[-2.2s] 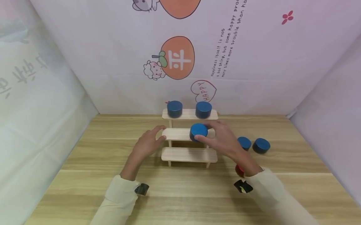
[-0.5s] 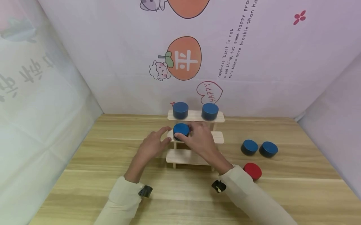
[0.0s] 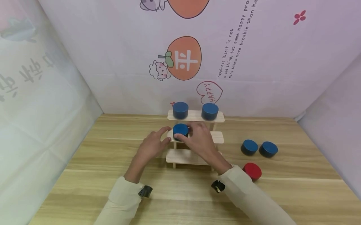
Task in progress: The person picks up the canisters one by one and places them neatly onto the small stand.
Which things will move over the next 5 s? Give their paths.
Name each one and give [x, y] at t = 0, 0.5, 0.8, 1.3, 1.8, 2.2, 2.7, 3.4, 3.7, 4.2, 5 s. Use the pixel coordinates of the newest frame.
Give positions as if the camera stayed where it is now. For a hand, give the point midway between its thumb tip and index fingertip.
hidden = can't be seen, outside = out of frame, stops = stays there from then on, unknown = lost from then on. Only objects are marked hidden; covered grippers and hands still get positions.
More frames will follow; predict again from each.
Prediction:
right hand: [182, 131] [190, 132] [200, 135] [214, 140] [228, 144] [240, 152] [248, 160] [268, 167] [269, 167] [260, 170] [254, 169]

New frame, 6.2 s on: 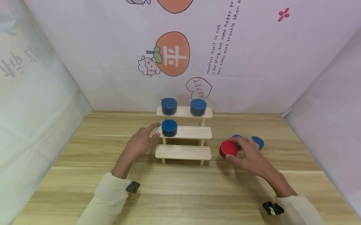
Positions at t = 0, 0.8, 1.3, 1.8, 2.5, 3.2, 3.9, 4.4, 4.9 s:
round red canister: [228, 150] [222, 137] [216, 133] [208, 130] [200, 129] [197, 129] stops
right hand: [231, 149] [224, 136] [218, 132] [209, 128] [203, 126] [199, 128] [200, 129] [203, 127] [214, 125]

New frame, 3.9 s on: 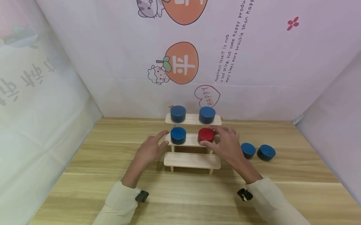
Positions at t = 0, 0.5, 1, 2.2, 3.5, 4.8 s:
left hand: [172, 137] [172, 137] [171, 136] [170, 138] [169, 146] [169, 156]
right hand: [209, 135] [212, 134] [223, 132] [257, 140] [281, 145] [282, 152]

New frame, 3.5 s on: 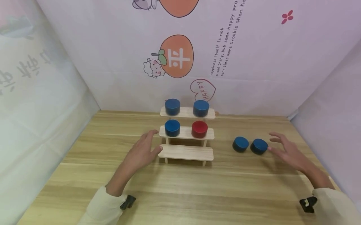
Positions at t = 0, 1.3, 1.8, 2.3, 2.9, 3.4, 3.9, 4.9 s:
round blue canister: [259, 147] [259, 147] [259, 147] [258, 146] [260, 147] [258, 145] [250, 144] [225, 150]
left hand: [163, 139] [164, 149] stops
right hand: [274, 140] [274, 147] [266, 145] [264, 145] [266, 145] [265, 143] [255, 143] [229, 149]

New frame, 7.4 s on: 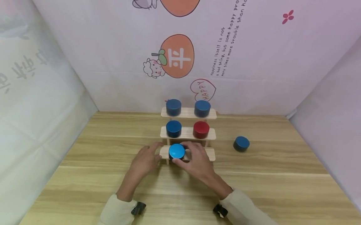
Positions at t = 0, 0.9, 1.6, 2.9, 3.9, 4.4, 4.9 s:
right hand: [181, 153] [177, 150] [184, 152] [230, 143] [256, 137] [262, 137] [257, 139]

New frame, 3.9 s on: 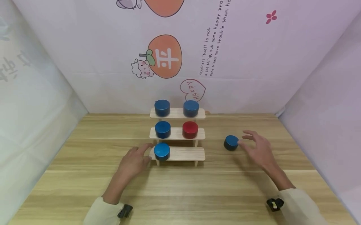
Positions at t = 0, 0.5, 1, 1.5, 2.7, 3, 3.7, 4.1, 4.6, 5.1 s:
round blue canister: [231, 142] [231, 142] [231, 142] [231, 142] [225, 143] [222, 146] [214, 148] [206, 150] [196, 151] [191, 151]
right hand: [244, 136] [251, 136] [247, 138] [239, 140] [230, 142] [226, 144] [219, 146] [211, 149] [200, 150] [196, 150]

